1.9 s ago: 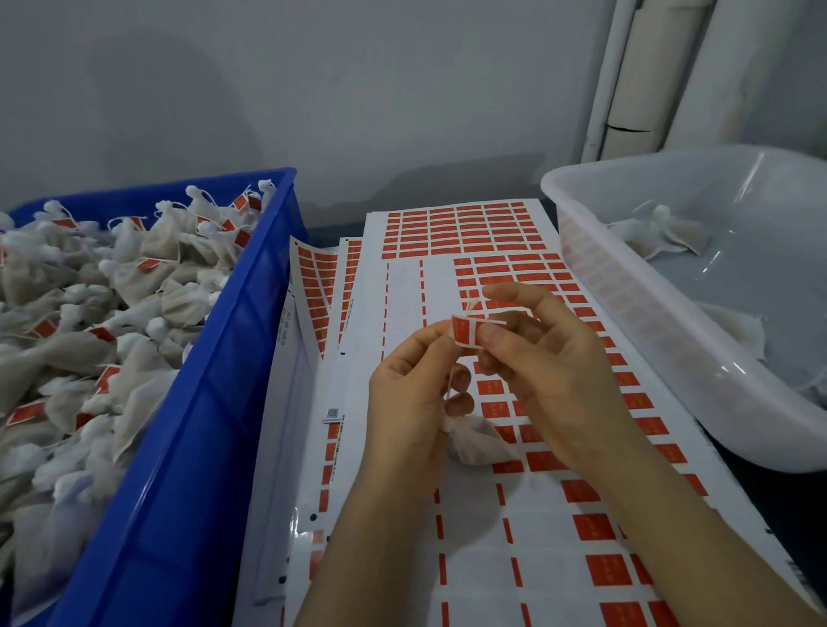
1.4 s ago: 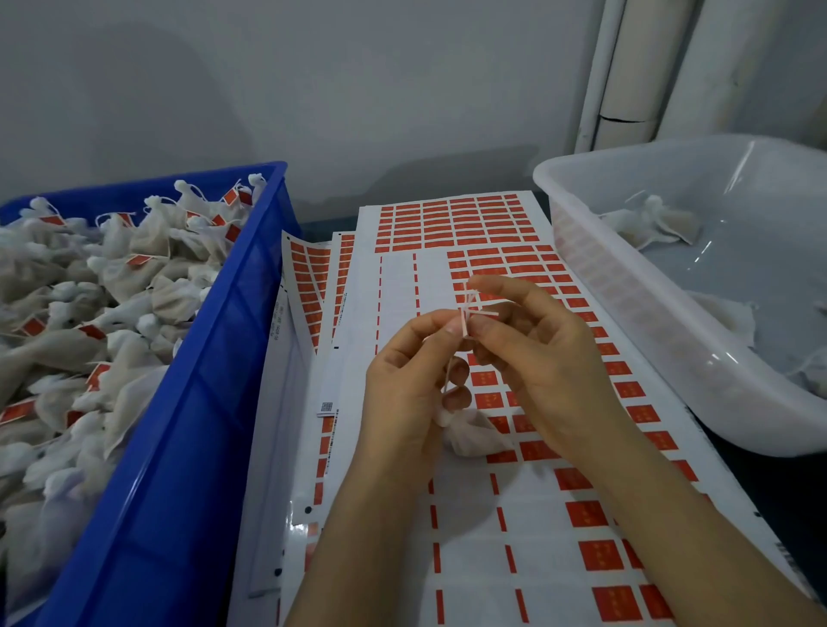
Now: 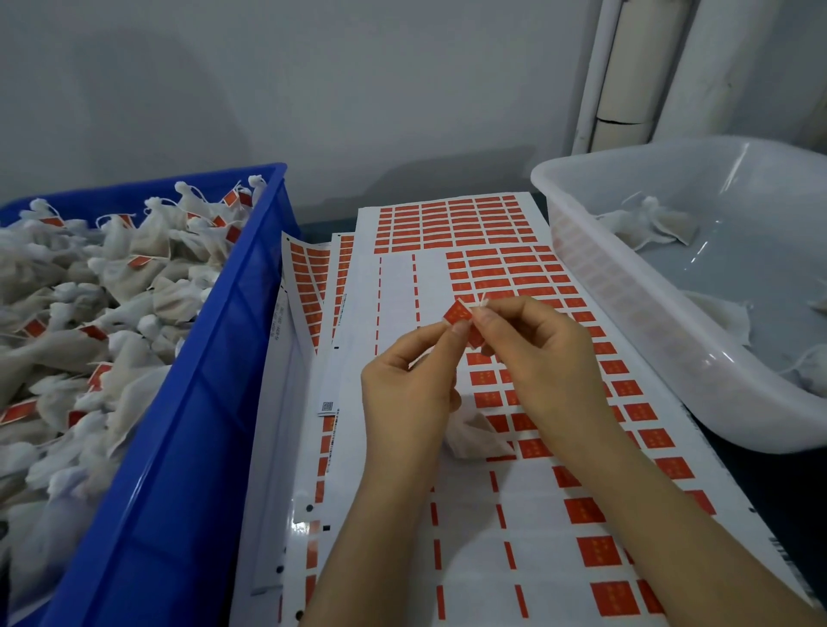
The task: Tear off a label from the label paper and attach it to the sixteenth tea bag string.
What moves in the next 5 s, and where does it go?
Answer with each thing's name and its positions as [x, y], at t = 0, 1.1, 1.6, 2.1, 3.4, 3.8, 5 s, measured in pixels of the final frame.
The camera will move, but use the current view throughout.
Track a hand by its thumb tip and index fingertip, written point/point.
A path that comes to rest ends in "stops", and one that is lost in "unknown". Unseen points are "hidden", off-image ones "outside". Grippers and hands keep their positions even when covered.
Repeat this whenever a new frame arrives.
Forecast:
white tea bag: [473, 433] [462, 441] [460, 439] [457, 438] [459, 436] [463, 438] hidden
left hand: [461, 323]/[459, 316] [446, 320]/[447, 302] [439, 312]/[447, 305] [434, 309]/[444, 312] [448, 315]/[449, 314] [446, 317]/[453, 319] unknown
right hand: [474, 307]/[475, 311] [468, 317]/[473, 291] [465, 319]/[484, 299] [460, 326]/[483, 293] [462, 321]/[469, 315] [463, 321]/[468, 317] [489, 312]/[462, 333]

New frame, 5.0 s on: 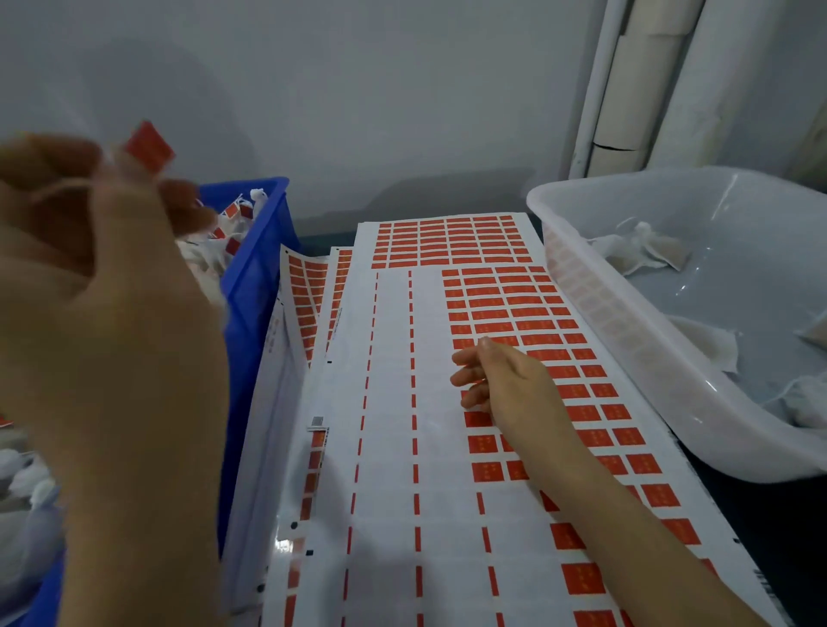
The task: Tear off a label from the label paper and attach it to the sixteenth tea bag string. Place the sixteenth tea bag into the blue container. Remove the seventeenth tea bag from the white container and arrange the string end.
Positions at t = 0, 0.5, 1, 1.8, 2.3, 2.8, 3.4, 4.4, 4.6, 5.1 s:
white tea bag: [708, 343] [708, 343] [708, 343] hidden hidden [651, 278] [412, 356] [438, 407] [443, 399] [448, 407]
right hand: [481, 332]/[454, 352] [476, 338]/[452, 359] [469, 342]/[449, 355] [643, 359]/[638, 331] [667, 377]/[670, 332] [656, 272]/[651, 276] [435, 340]/[432, 306] [447, 367]/[442, 366] [457, 357]/[457, 359] [471, 341]/[472, 347]

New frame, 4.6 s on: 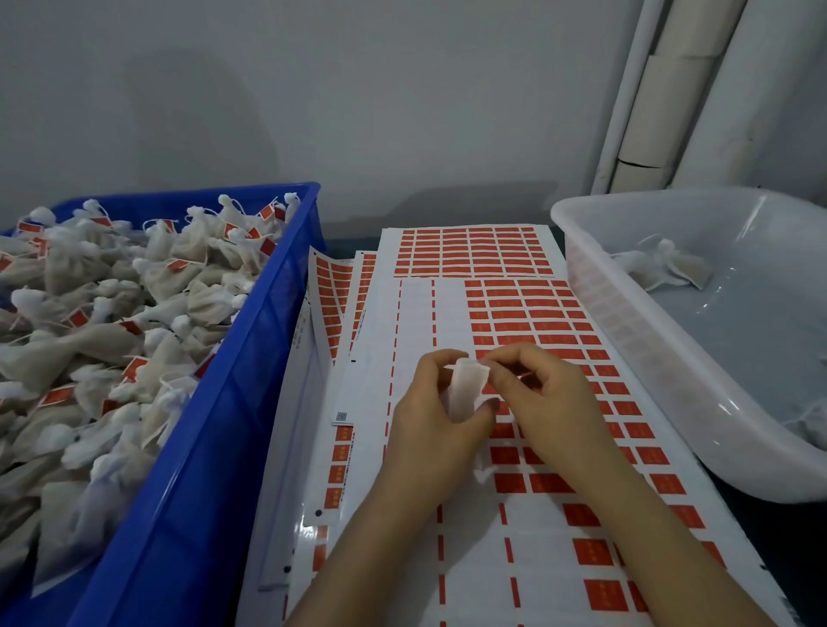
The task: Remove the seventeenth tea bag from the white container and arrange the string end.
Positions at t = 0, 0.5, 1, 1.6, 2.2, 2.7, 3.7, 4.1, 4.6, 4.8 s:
white tea bag: [468, 401] [472, 408] [460, 397] [463, 390] [447, 388] [457, 399] [468, 413] [443, 416] [464, 469] [455, 481]
left hand: [502, 388]/[474, 351] [479, 377]/[468, 362] [518, 396]/[472, 335] [501, 374]/[486, 364] [479, 362]/[474, 366] [487, 381]/[483, 381] [492, 393]/[505, 410] [461, 381]/[498, 384] [467, 373]/[492, 394] [467, 375]/[494, 397]
right hand: [480, 363]/[480, 364] [494, 348]/[496, 353] [478, 376]/[467, 367] [492, 357]/[483, 350] [494, 355]/[490, 356] [533, 338]/[528, 346] [531, 337]/[526, 354] [514, 336]/[499, 344] [505, 343]/[497, 328] [501, 351]/[499, 350]

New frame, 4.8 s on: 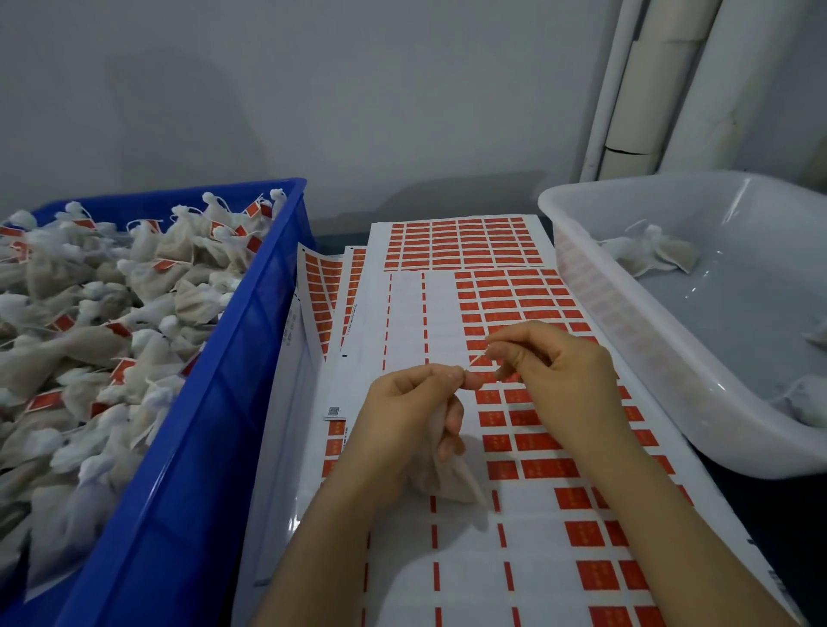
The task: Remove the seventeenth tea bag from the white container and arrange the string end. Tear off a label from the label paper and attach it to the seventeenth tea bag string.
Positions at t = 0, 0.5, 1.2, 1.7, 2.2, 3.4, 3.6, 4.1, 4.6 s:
white tea bag: [446, 468] [432, 456] [418, 450] [421, 457] [429, 435] [436, 463] [438, 468] [429, 452] [420, 469]
red label: [527, 469] [527, 469] hidden hidden [533, 460] [466, 297] [468, 296] [486, 315] [369, 427]
left hand: [457, 365]/[483, 385] [435, 361]/[455, 370] [406, 348]/[433, 356] [422, 358]/[447, 363] [418, 342]/[440, 335] [469, 363]/[486, 395] [478, 372]/[491, 406] [429, 340]/[454, 342] [408, 334]/[431, 333]
right hand: [490, 339]/[487, 338] [481, 447]/[498, 388] [473, 473]/[480, 426] [485, 460]/[479, 429] [534, 441]/[534, 439] [463, 333]/[488, 263] [465, 350]/[493, 261] [495, 311]/[475, 310] [360, 425]/[398, 388]

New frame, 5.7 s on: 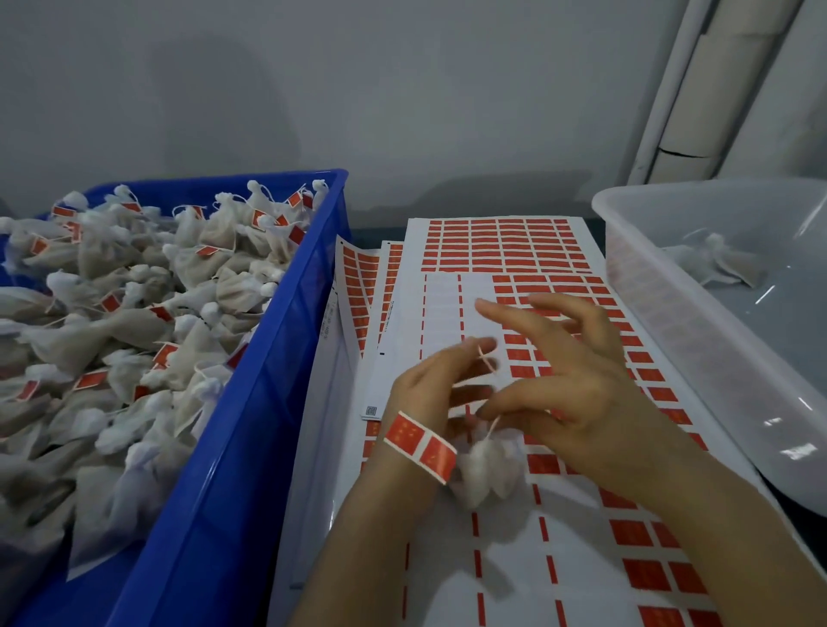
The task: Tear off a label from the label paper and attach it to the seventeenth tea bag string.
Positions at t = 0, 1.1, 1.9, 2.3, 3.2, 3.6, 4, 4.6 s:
white tea bag: [488, 468] [461, 408] [477, 396] [469, 390] [503, 431] [496, 440] [505, 454] [503, 442]
red label: [421, 447] [425, 459] [448, 455] [414, 433] [440, 468] [462, 467] [459, 473] [473, 478]
left hand: [484, 341]/[498, 353] [501, 391]/[491, 422] [455, 352]/[447, 378] [465, 353]/[467, 357] [498, 374]/[513, 391] [481, 349]/[486, 354] [506, 357]/[512, 360] [503, 358]/[519, 354]
right hand: [482, 405]/[480, 419] [523, 381]/[526, 396] [480, 406]/[486, 412] [482, 404]/[486, 408] [519, 352]/[497, 337] [503, 357]/[485, 374] [508, 386]/[483, 389] [508, 366]/[505, 387]

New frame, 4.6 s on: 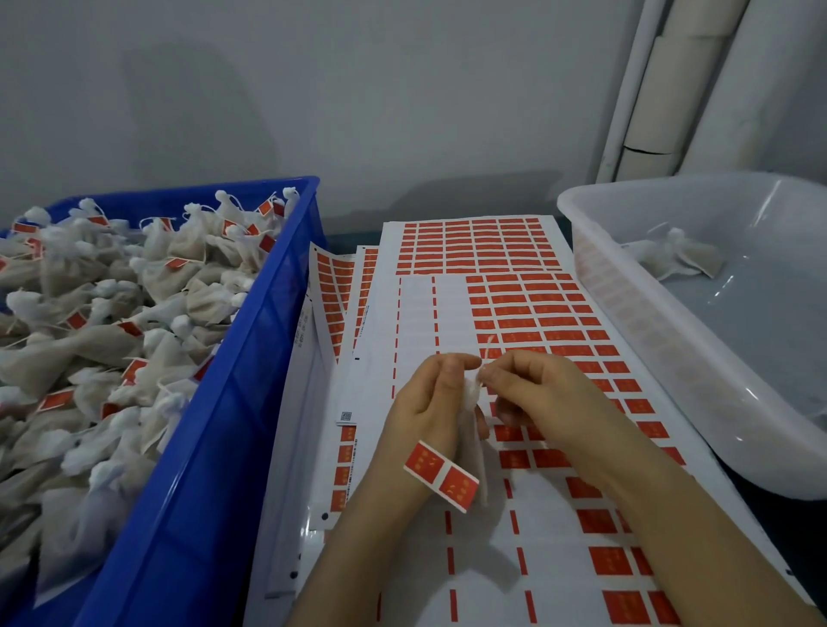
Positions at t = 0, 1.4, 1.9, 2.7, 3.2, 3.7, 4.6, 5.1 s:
white tea bag: [472, 440] [475, 435] [477, 432] [467, 468] [470, 435] [475, 439] stops
red label: [442, 476] [423, 460] [398, 442] [412, 438] [473, 357] [465, 372] [471, 360] [460, 347]
left hand: [467, 357]/[484, 353] [462, 346]/[468, 329] [433, 329]/[446, 328] [441, 337]/[442, 322] [464, 340]/[467, 332] [463, 344]/[481, 336] [464, 342]/[491, 332] [474, 352]/[461, 314]
right hand: [476, 365]/[474, 385] [471, 354]/[457, 365] [489, 329]/[484, 333] [417, 446]/[408, 384] [480, 359]/[473, 329] [474, 350]/[471, 341] [475, 349]/[470, 331] [487, 341]/[477, 329]

